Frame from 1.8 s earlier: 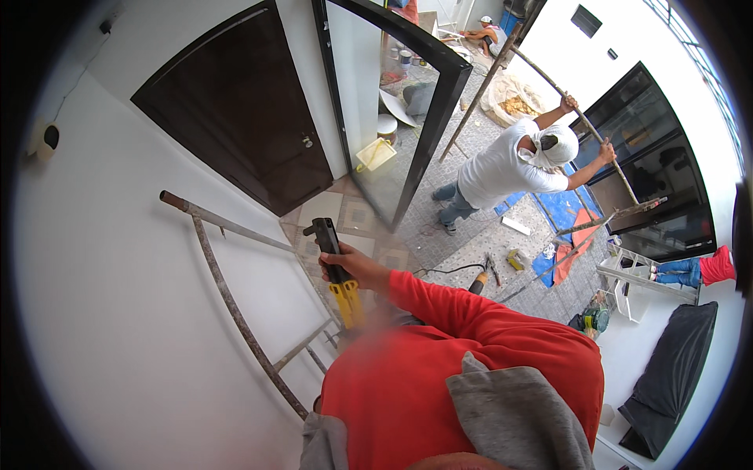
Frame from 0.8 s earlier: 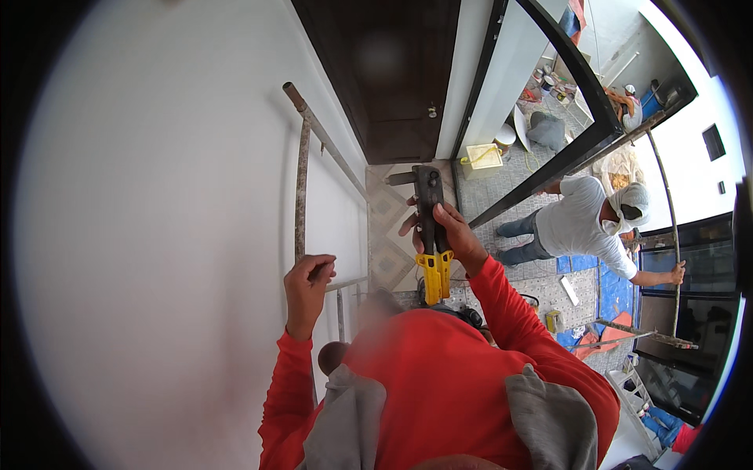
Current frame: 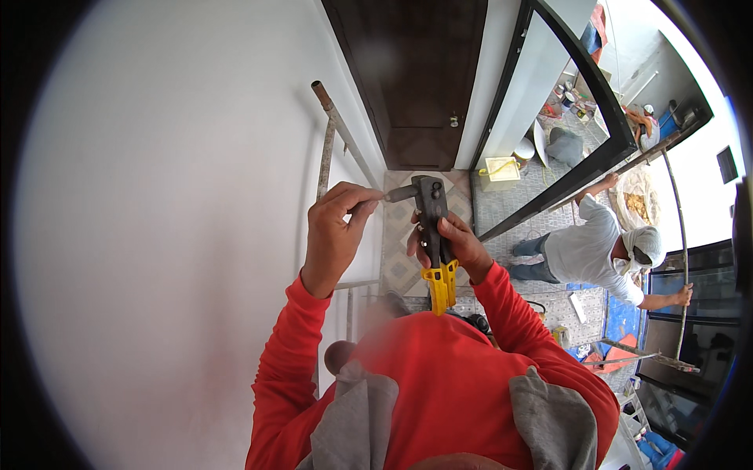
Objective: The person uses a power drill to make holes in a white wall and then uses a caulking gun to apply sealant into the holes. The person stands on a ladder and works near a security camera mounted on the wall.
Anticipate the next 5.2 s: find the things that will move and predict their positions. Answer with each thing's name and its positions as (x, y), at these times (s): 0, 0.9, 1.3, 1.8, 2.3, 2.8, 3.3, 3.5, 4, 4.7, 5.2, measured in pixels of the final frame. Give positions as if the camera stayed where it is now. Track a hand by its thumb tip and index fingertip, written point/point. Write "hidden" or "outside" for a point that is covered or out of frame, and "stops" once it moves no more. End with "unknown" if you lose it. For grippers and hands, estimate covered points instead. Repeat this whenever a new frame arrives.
hand rivet gun with yellow handles: (435, 241) (381, 157) (333, 139) outside outside hidden hidden hidden hidden hidden hidden
small metal blind rivet: hidden (362, 68) (297, 50) hidden hidden hidden hidden hidden hidden hidden hidden
left hand: (373, 203)/(377, 197) (380, 210)/(356, 206) (318, 193)/(297, 205) unknown
right hand: (445, 219)/(413, 218) (381, 161)/(369, 133) (346, 153)/(334, 126) outside unknown

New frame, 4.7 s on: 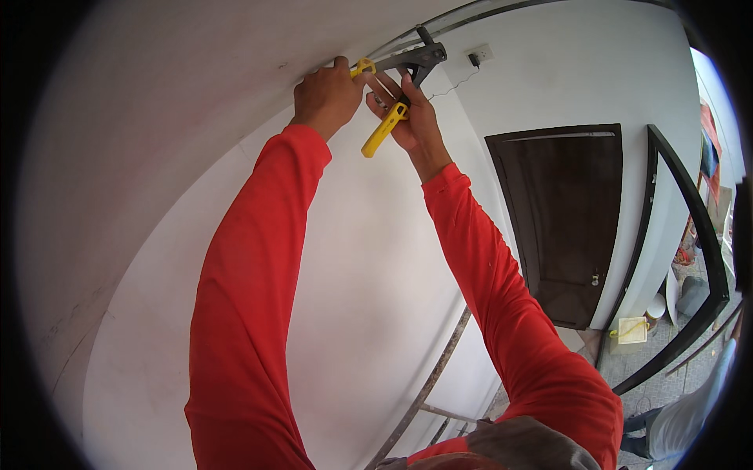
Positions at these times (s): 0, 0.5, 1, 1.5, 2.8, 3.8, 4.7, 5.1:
hand rivet gun with yellow handles: (394, 74) (388, 76) (387, 70) (394, 72) (389, 73) (395, 70) (409, 88) (409, 87)
left hand: (364, 71)/(340, 80) (373, 134)/(341, 80) (358, 100)/(341, 85) (370, 73)/(343, 87) (360, 115)/(348, 76) (360, 95)/(361, 73) (399, 91)/(372, 105) (398, 89)/(370, 102)
right hand: (406, 80)/(395, 70) (428, 52)/(382, 47) (418, 37)/(387, 47) (400, 80)/(389, 84) (439, 53)/(383, 48) (423, 38)/(387, 46) (443, 63)/(412, 70) (444, 63)/(414, 69)

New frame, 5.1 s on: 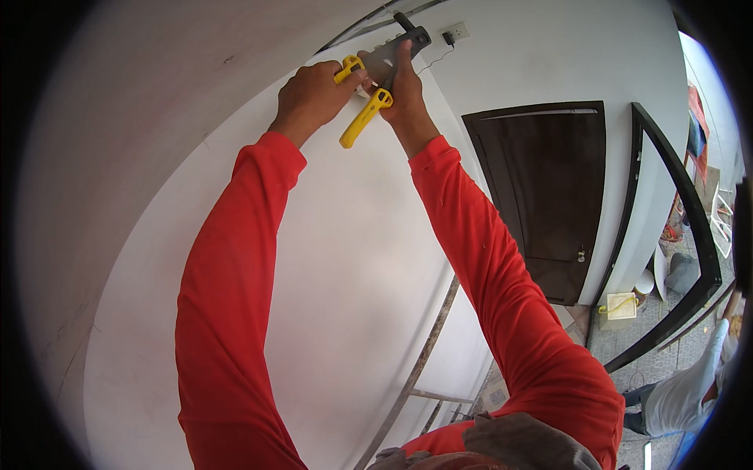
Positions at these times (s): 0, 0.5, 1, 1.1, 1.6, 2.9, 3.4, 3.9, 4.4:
hand rivet gun with yellow handles: (375, 69) (371, 71) (371, 70) (370, 69) (385, 54) (353, 50) (355, 49) stops
left hand: (362, 72)/(334, 88) (357, 74)/(332, 88) (357, 70)/(330, 86) (356, 68)/(329, 84) (343, 55)/(317, 69) (336, 90)/(311, 63) (346, 64)/(313, 67) (357, 81)/(321, 65) (331, 87)/(316, 62)
right hand: (411, 43)/(380, 50) (406, 41)/(376, 51) (407, 40)/(376, 48) (406, 38)/(375, 47) (404, 65)/(385, 66) (376, 19)/(348, 31) (377, 15)/(350, 28) (396, 24)/(358, 30) (384, 24)/(354, 29)

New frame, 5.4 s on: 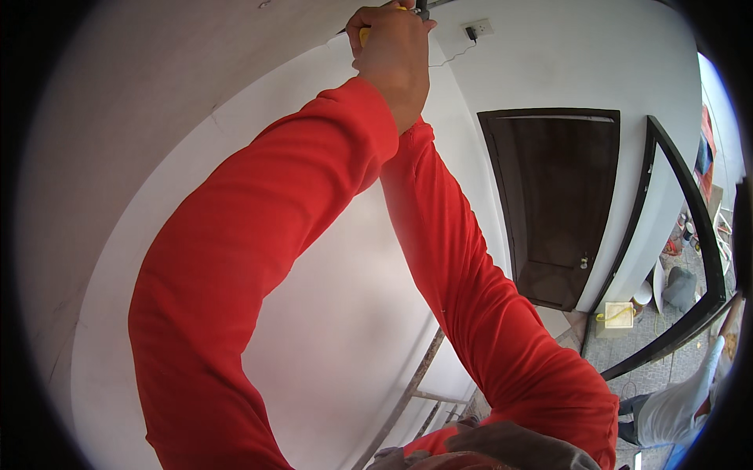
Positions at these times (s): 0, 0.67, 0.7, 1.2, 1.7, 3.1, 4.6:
hand rivet gun with yellow handles: (402, 9) (395, 31) (399, 29) (374, 39) (390, 29) (494, 346) (535, 390)
left hand: (383, 51)/(375, 32) (352, 67)/(352, 37) (348, 61)/(353, 33) (364, 89)/(359, 61) (342, 60)/(346, 32) (473, 367)/(465, 361) (502, 407)/(510, 396)
right hand: (433, 23)/(405, 23) (416, 11)/(399, 15) (417, 15)/(394, 17) (394, 3)/(408, 9) (413, 7)/(389, 10) (493, 358)/(496, 343) (521, 400)/(543, 388)

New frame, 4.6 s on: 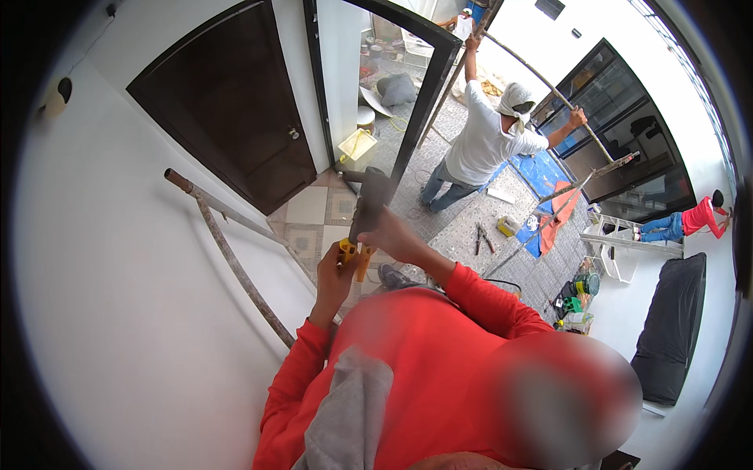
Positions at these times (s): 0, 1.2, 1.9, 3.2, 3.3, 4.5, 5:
hand rivet gun with yellow handles: (364, 221) (373, 238) (453, 285) (521, 284) (520, 296) (480, 283) (499, 275)
left hand: (360, 260)/(353, 248) (405, 274)/(408, 275) (380, 295)/(374, 286) (388, 275)/(379, 268) (386, 279)/(378, 273) (472, 51)/(467, 34) (471, 65)/(462, 51)
right hand: (365, 238)/(367, 213) (385, 270)/(378, 235) (449, 253)/(446, 252) (521, 266)/(519, 270) (520, 277)/(518, 280) (488, 278)/(486, 277) (506, 265)/(505, 266)

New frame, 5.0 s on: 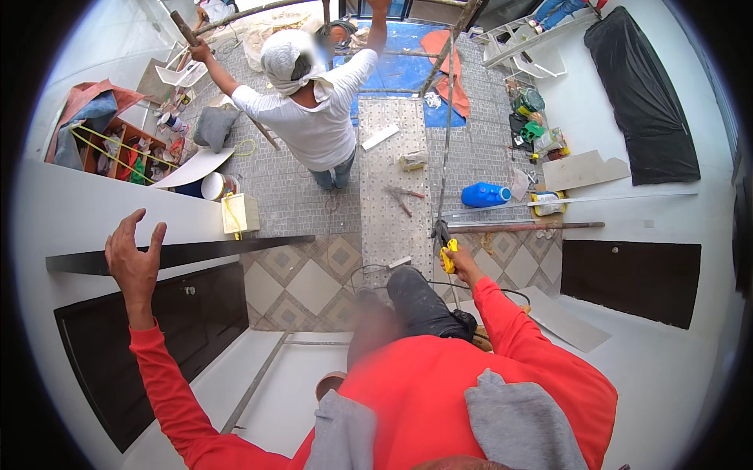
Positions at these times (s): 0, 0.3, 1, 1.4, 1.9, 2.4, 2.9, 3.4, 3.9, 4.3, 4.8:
hand rivet gun with yellow handles: (446, 247) (433, 204) (398, 181) (407, 185) stops
left hand: (163, 223)/(142, 211) (96, 211)/(98, 210) (75, 283)/(72, 288) (76, 291)/(73, 296) (111, 242)/(107, 245) (127, 212)/(122, 223) (130, 199)/(126, 207) (127, 204)/(123, 215) (120, 206)/(116, 217) stops
right hand: (444, 251)/(443, 250) (430, 205)/(429, 207) (400, 179)/(400, 176) (429, 203)/(428, 204) (410, 224)/(409, 224) (393, 248)/(400, 239) (396, 267)/(402, 261) (505, 332)/(469, 360) outside outside (408, 401)/(376, 408)

